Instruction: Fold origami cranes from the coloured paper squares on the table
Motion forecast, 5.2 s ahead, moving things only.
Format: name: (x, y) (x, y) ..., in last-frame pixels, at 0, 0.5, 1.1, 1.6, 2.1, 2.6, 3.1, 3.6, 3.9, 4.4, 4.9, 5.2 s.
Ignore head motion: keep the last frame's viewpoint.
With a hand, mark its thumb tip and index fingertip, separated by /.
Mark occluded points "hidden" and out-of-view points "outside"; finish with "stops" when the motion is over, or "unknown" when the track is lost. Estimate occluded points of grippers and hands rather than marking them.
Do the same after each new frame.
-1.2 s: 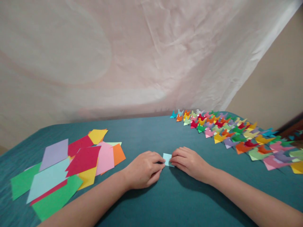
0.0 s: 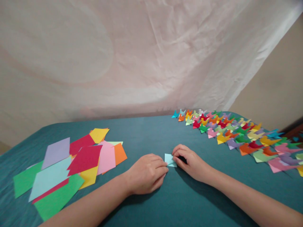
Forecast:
left hand: (166, 176)/(170, 173) (169, 177)/(172, 168) (171, 183)/(173, 167) (170, 184)/(172, 166) (170, 183)/(172, 167) (171, 184)/(173, 166) (172, 186)/(173, 164) (172, 186)/(173, 164) (173, 186)/(174, 165) (173, 185)/(173, 165) (169, 184)/(171, 166) (168, 184)/(167, 169)
right hand: (176, 158)/(175, 162) (176, 158)/(175, 162) (176, 158)/(175, 161) (180, 161)/(174, 160) (180, 166)/(172, 162) stops

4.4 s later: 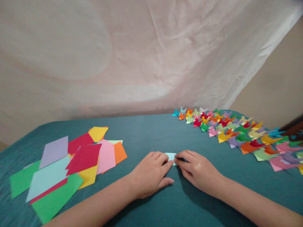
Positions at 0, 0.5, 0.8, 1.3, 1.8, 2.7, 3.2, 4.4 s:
left hand: (174, 184)/(174, 164) (171, 183)/(172, 165) (169, 183)/(168, 168) (162, 169)/(169, 162) (164, 170)/(170, 165) (161, 171)/(168, 169) (161, 171)/(169, 168) (162, 172)/(171, 168)
right hand: (182, 165)/(174, 164) (181, 165)/(175, 164) (182, 165)/(175, 165) (182, 165)/(175, 164) (177, 162)/(173, 160) (177, 159)/(177, 162) stops

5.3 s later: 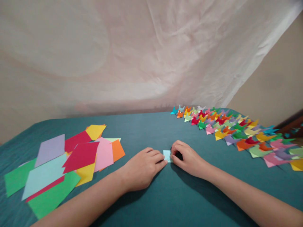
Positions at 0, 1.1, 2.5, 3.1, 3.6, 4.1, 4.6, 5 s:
left hand: (161, 170)/(169, 164) (163, 172)/(171, 168) (160, 173)/(168, 171) (147, 165)/(166, 157) (149, 167)/(169, 158) (156, 168)/(170, 163) (152, 168)/(169, 163) (151, 168)/(169, 163)
right hand: (174, 155)/(174, 157) (179, 162)/(171, 163) (176, 161)/(176, 164) (178, 161)/(175, 162) (177, 162)/(174, 162) (178, 163)/(174, 161) (179, 164)/(171, 160) (182, 160)/(177, 160)

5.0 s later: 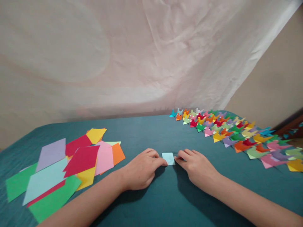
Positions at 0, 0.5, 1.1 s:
right hand: (182, 163)/(177, 162) (178, 164)/(170, 162) (179, 162)/(172, 160)

